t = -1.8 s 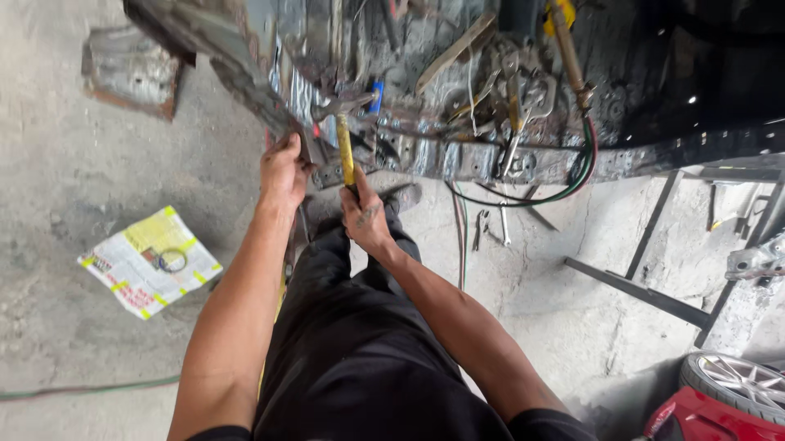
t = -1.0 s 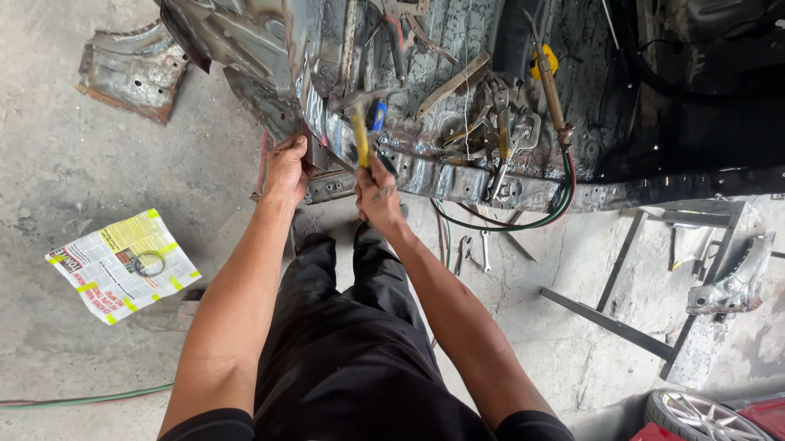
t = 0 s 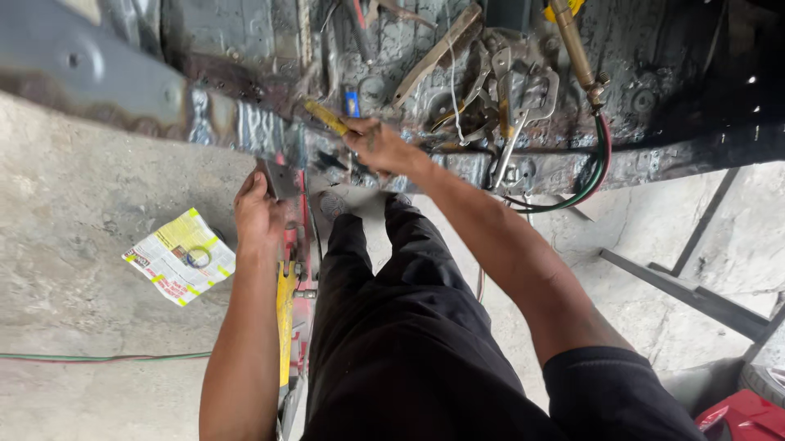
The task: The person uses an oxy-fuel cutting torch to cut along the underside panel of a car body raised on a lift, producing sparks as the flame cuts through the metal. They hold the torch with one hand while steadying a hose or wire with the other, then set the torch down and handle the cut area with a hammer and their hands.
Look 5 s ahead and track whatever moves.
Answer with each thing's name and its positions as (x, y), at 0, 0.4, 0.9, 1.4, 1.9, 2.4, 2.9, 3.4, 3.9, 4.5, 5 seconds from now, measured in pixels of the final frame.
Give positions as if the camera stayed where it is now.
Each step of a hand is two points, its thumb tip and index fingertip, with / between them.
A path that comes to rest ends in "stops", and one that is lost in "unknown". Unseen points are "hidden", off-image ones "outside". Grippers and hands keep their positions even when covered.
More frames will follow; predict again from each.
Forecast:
yellow-handled hammer: (336, 124) (324, 94) (350, 168) (342, 234) (314, 240) (335, 195) (313, 146) (308, 139) (324, 149) (350, 152) (333, 144)
dark rectangular steel block: (278, 178) (284, 188) (318, 221) (348, 207) (323, 131) (363, 120) (384, 114) (376, 119) (369, 123) (376, 119) (373, 118)
left hand: (259, 167)/(268, 157) (260, 185)/(268, 174) (297, 226)/(304, 206) (348, 215)/(360, 219) (321, 233)/(315, 232) (332, 200)/(342, 182) (321, 161)/(343, 152) (311, 149)/(329, 140) (325, 163)/(348, 155) (344, 168)/(364, 152) (328, 154)/(347, 143)
right hand: (344, 129)/(335, 110) (336, 108)/(318, 86) (376, 196)/(364, 166) (362, 224)/(362, 193) (334, 118)/(334, 115) (369, 91)/(369, 103) (389, 84)/(388, 93) (379, 89)/(378, 99) (374, 95)/(373, 105) (382, 91)/(380, 105) (379, 90)/(378, 98)

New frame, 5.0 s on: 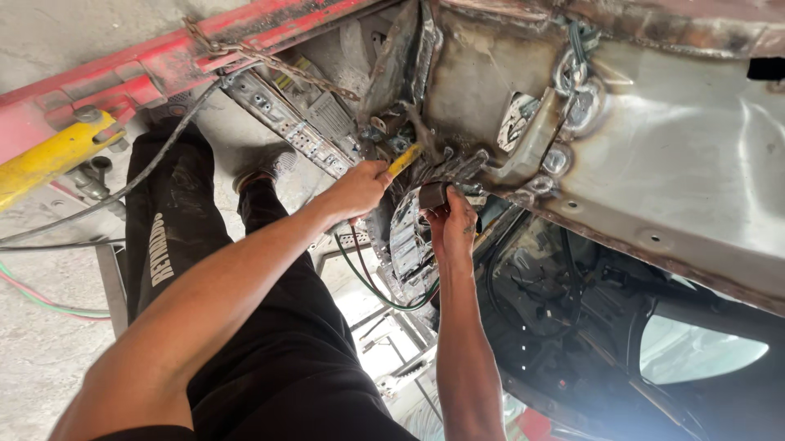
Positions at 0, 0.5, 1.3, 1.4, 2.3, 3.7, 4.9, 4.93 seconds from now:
yellow-handled hammer: (395, 169) (404, 164) (369, 183) (336, 181) (253, 256) (401, 231) (426, 191) (426, 191)
dark rectangular steel block: (433, 195) (431, 193) (408, 206) (393, 221) (408, 213) (447, 159) hidden hidden
long thin metal wire: hidden hidden hidden hidden hidden (460, 211) (337, 350) (338, 356)
left hand: (392, 175)/(397, 177) (401, 172)/(403, 174) (367, 187)/(369, 192) (340, 187)/(341, 187) (252, 268)/(238, 241) (366, 244)/(382, 215) (182, 261)/(175, 237) (182, 266)/(176, 243)
right hand: (453, 190)/(441, 187) (450, 187)/(435, 182) (421, 206)/(409, 203) (405, 222)/(395, 220) (407, 211)/(406, 197) (428, 214)/(434, 204) (360, 295)/(355, 284) (359, 299)/(354, 288)

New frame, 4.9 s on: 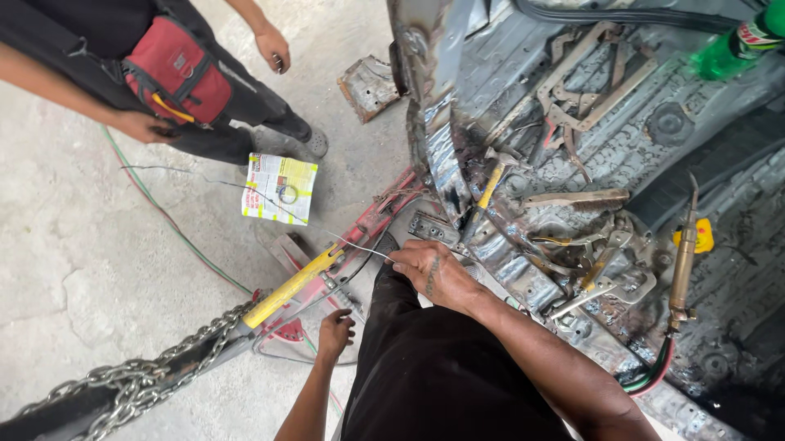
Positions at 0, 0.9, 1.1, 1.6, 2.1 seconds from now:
long thin metal wire: (265, 198) (335, 253) (352, 278) (323, 225) (488, 273)
left hand: (355, 316)/(357, 304) (347, 295)/(355, 290) (338, 297)/(346, 293) (349, 281)/(357, 276) (360, 318)/(367, 313)
right hand: (397, 268)/(392, 260) (406, 296)/(403, 288) (394, 302)/(392, 292) (400, 300)/(398, 294) (461, 304)/(457, 299)

